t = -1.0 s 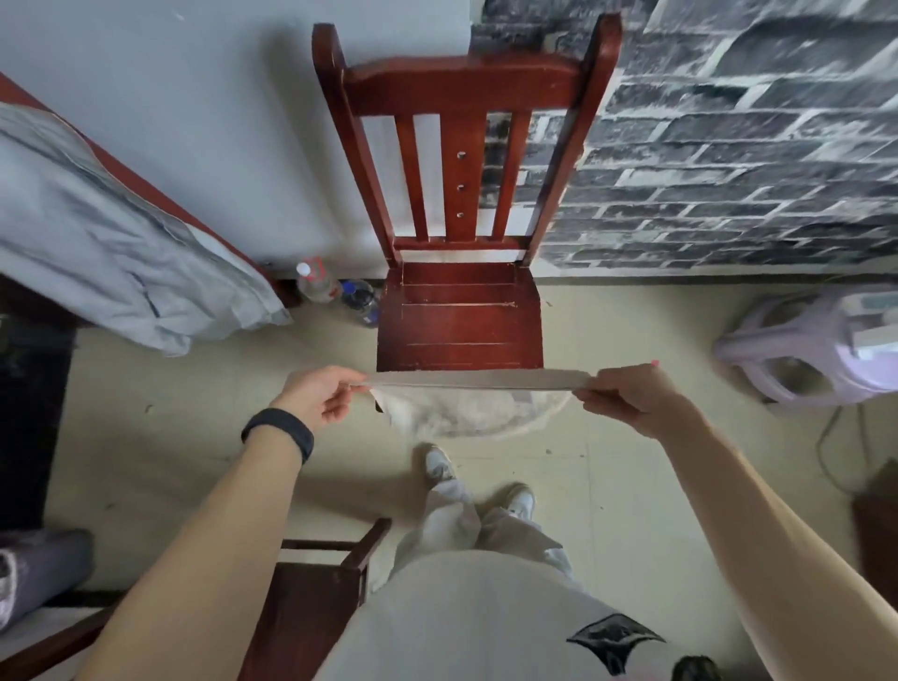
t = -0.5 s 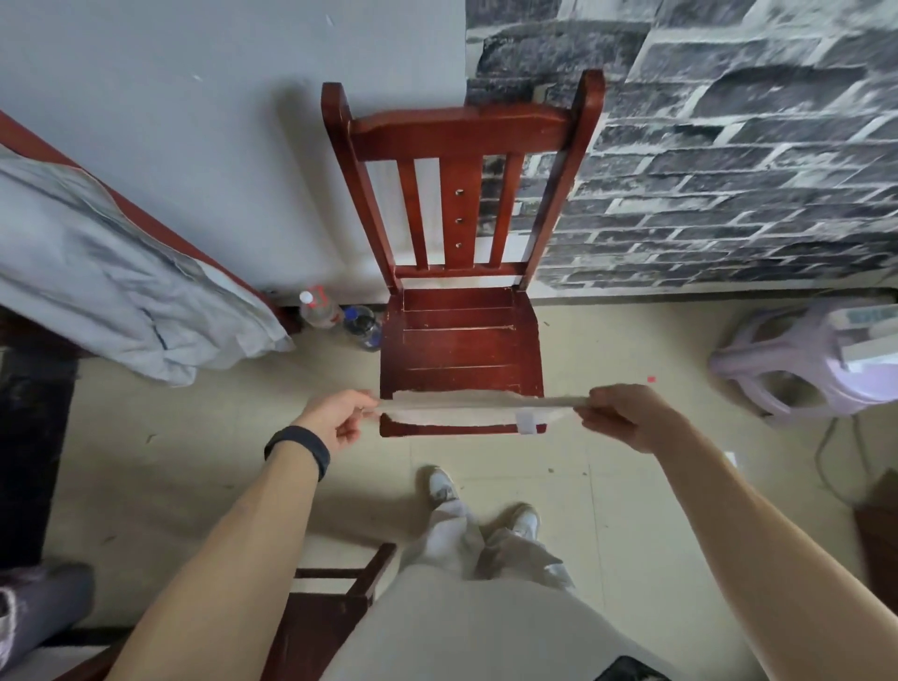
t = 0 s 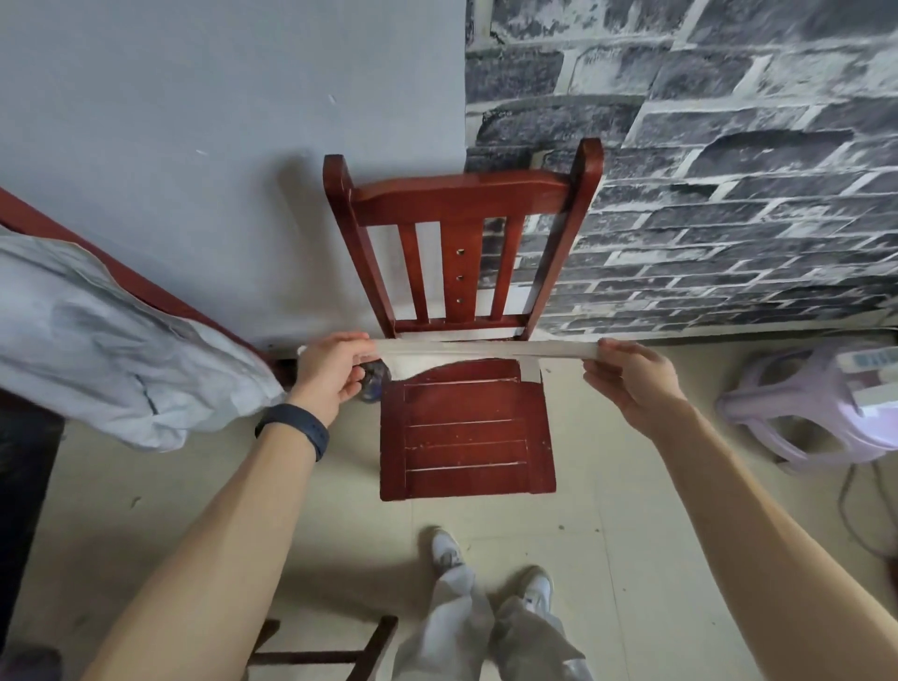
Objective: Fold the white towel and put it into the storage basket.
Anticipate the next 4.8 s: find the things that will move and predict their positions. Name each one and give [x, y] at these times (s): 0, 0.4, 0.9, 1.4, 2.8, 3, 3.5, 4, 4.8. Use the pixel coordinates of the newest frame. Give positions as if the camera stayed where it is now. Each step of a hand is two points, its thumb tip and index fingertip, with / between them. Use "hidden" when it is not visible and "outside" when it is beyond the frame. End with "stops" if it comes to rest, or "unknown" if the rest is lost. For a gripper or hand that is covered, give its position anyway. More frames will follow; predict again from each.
white towel: [470, 352] [466, 392] [464, 445] [462, 420] [456, 407] [456, 407] [460, 410] [475, 429] [482, 474]
left hand: [374, 347]/[372, 336] [399, 432]/[395, 425] [402, 512]/[403, 503] [397, 395]/[393, 402] [447, 406]/[440, 378] [435, 404]/[426, 375] [450, 431]/[446, 412] [447, 478]/[429, 478] [453, 506]/[458, 506]
right hand: [597, 353]/[599, 346] [559, 431]/[558, 425] [547, 513]/[542, 508] [531, 398]/[533, 404] [469, 409]/[483, 388] [472, 406]/[491, 381] [506, 407]/[511, 388] [492, 478]/[504, 484] [520, 513]/[512, 513]

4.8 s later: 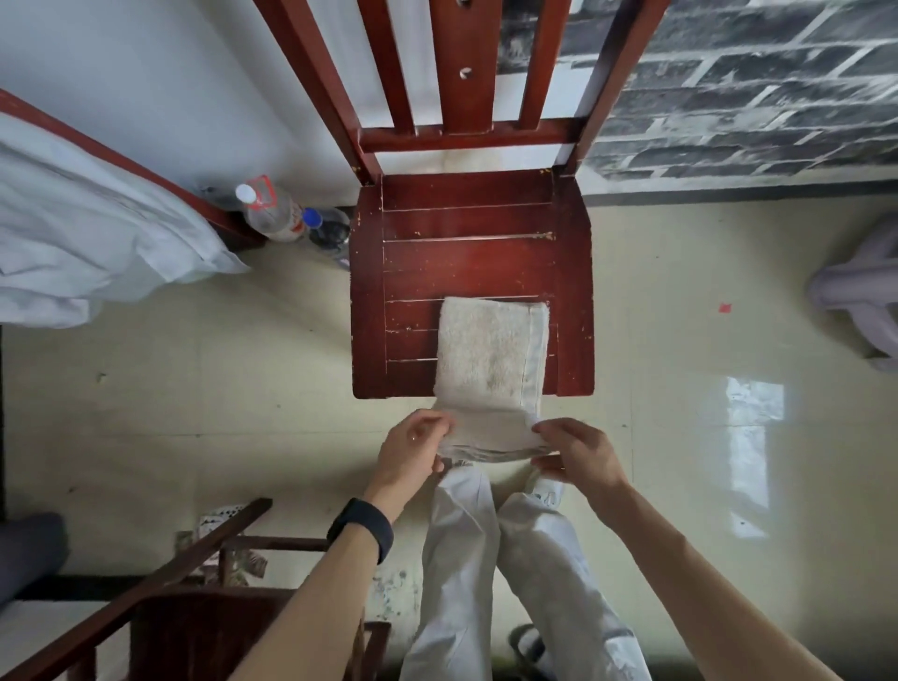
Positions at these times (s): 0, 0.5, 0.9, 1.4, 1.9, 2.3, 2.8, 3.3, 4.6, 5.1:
white towel: [491, 376] [487, 337] [491, 336] [495, 330] [495, 330] [492, 337] [559, 351] hidden hidden outside
left hand: [446, 419]/[453, 419] [450, 297]/[442, 319] [457, 295]/[444, 310] [487, 348]/[487, 308] [483, 341]/[464, 297] [461, 326]/[433, 320] [514, 321]/[501, 312] unknown
right hand: [545, 431]/[533, 430] [538, 307]/[535, 327] [545, 300]/[547, 323] [507, 343]/[522, 313] [507, 331]/[551, 299] [522, 341]/[549, 338] [611, 368]/[622, 349] unknown

